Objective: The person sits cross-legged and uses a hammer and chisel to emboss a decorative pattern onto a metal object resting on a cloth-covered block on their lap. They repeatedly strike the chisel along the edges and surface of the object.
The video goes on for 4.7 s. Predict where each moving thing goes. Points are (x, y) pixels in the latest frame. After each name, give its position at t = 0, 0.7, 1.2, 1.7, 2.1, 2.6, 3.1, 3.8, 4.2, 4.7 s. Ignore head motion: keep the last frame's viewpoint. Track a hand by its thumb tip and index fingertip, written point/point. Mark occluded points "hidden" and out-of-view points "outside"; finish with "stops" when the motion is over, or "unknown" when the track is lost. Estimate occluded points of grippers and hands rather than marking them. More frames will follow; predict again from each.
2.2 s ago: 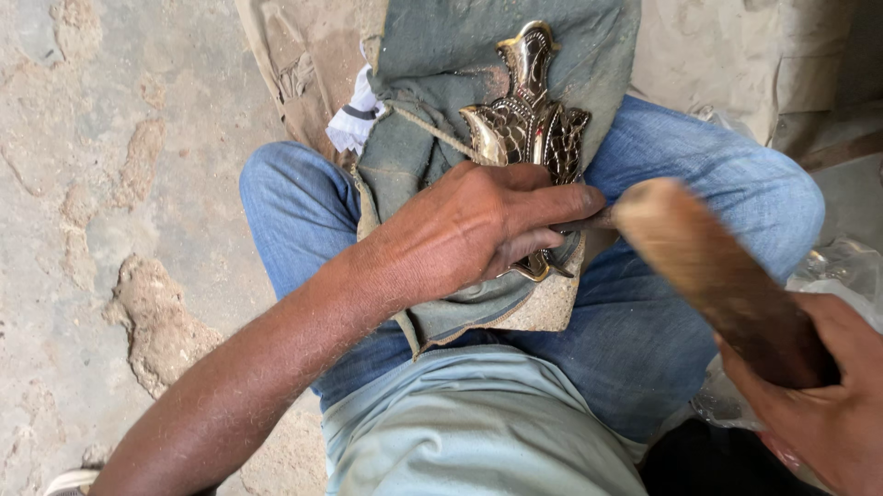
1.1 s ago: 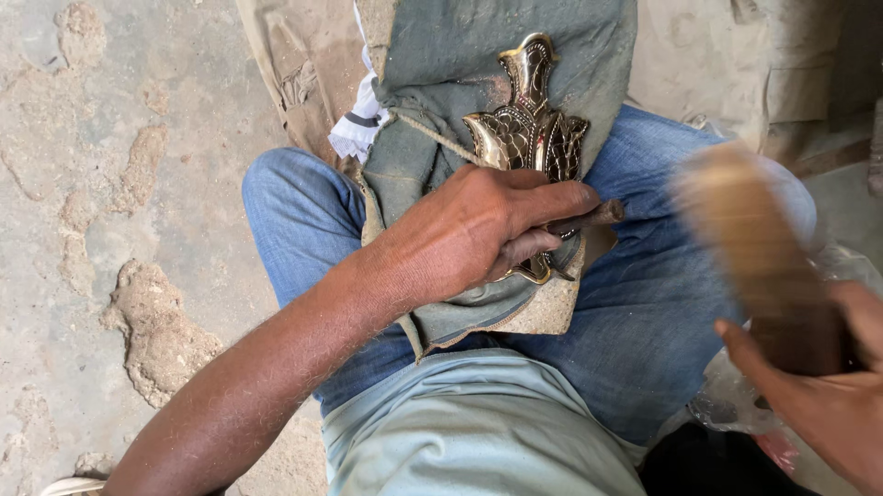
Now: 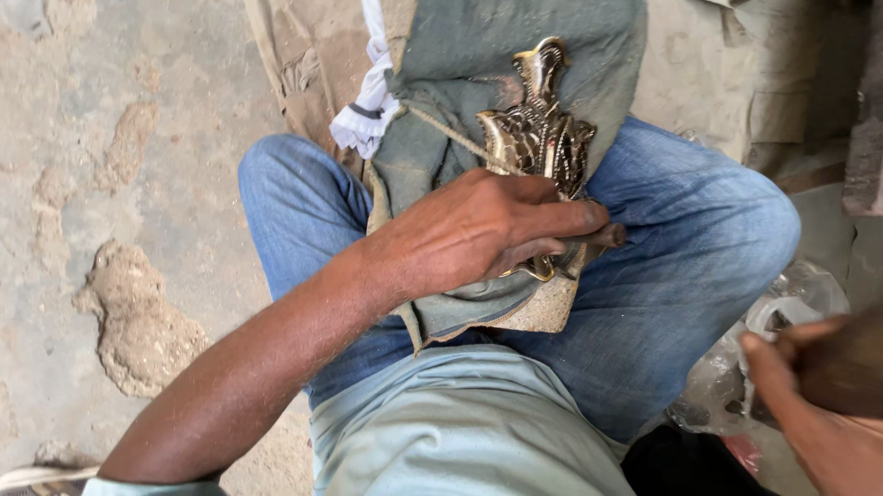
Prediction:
wooden mallet stick: (844, 365) (802, 339) (718, 295) (703, 308) (692, 319) (816, 271) (737, 267) (820, 282) (806, 236) (830, 281)
small metal chisel: (590, 237) (578, 223) (585, 226) (586, 234) (586, 247) (590, 207) (595, 212) (589, 219) stops
left hand: (564, 258)/(607, 214) (560, 248)/(592, 203) (563, 249)/(607, 204) (569, 252)/(610, 216) (572, 254)/(604, 227) (572, 245)/(600, 189) (575, 243)/(607, 186) (564, 248)/(605, 193) stops
right hand: (759, 336)/(754, 349) (722, 369)/(751, 335) (722, 380)/(736, 366) (709, 371)/(754, 335) (706, 390)/(743, 351) (730, 366)/(754, 330) (730, 341)/(752, 264) (727, 329)/(756, 278) (735, 326)/(759, 299) (739, 329)/(785, 309)

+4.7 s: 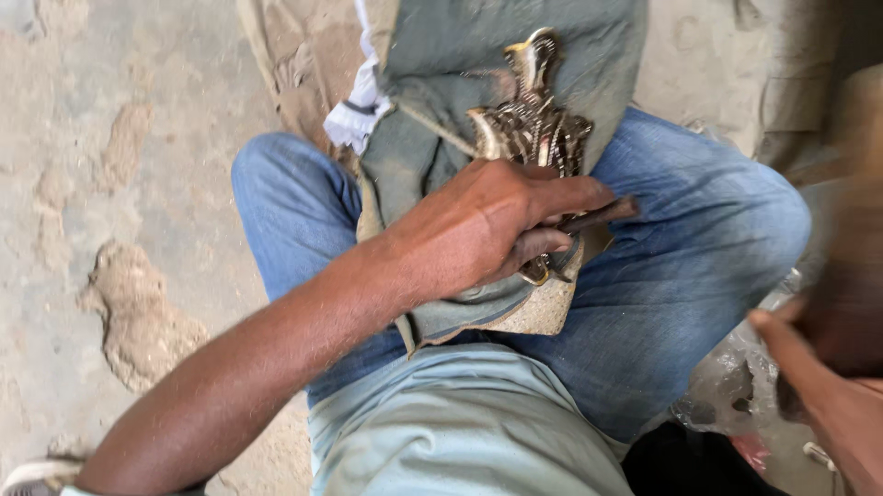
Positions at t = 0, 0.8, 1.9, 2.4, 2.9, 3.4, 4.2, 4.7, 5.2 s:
wooden mallet stick: (848, 282) (810, 285) (813, 368) (828, 349) (723, 309) (771, 319) (808, 304) (783, 322) (723, 304)
small metal chisel: (596, 216) (351, 133) (525, 161) (555, 183) (568, 219) (563, 214) (562, 203) (568, 205) (560, 194)
left hand: (567, 245)/(610, 191) (385, 171)/(365, 154) (518, 195)/(537, 128) (527, 219)/(576, 166) (534, 244)/(595, 210) (530, 238)/(596, 198) (528, 230)/(592, 186) (534, 231)/(592, 190) (544, 227)/(596, 182)
right hand: (749, 330)/(798, 310) (709, 331)/(743, 313) (719, 415)/(768, 316) (707, 371)/(751, 326) (684, 372)/(739, 336) (692, 377)/(731, 340) (708, 374)/(741, 352) (702, 371)/(732, 354) (693, 370)/(722, 342)

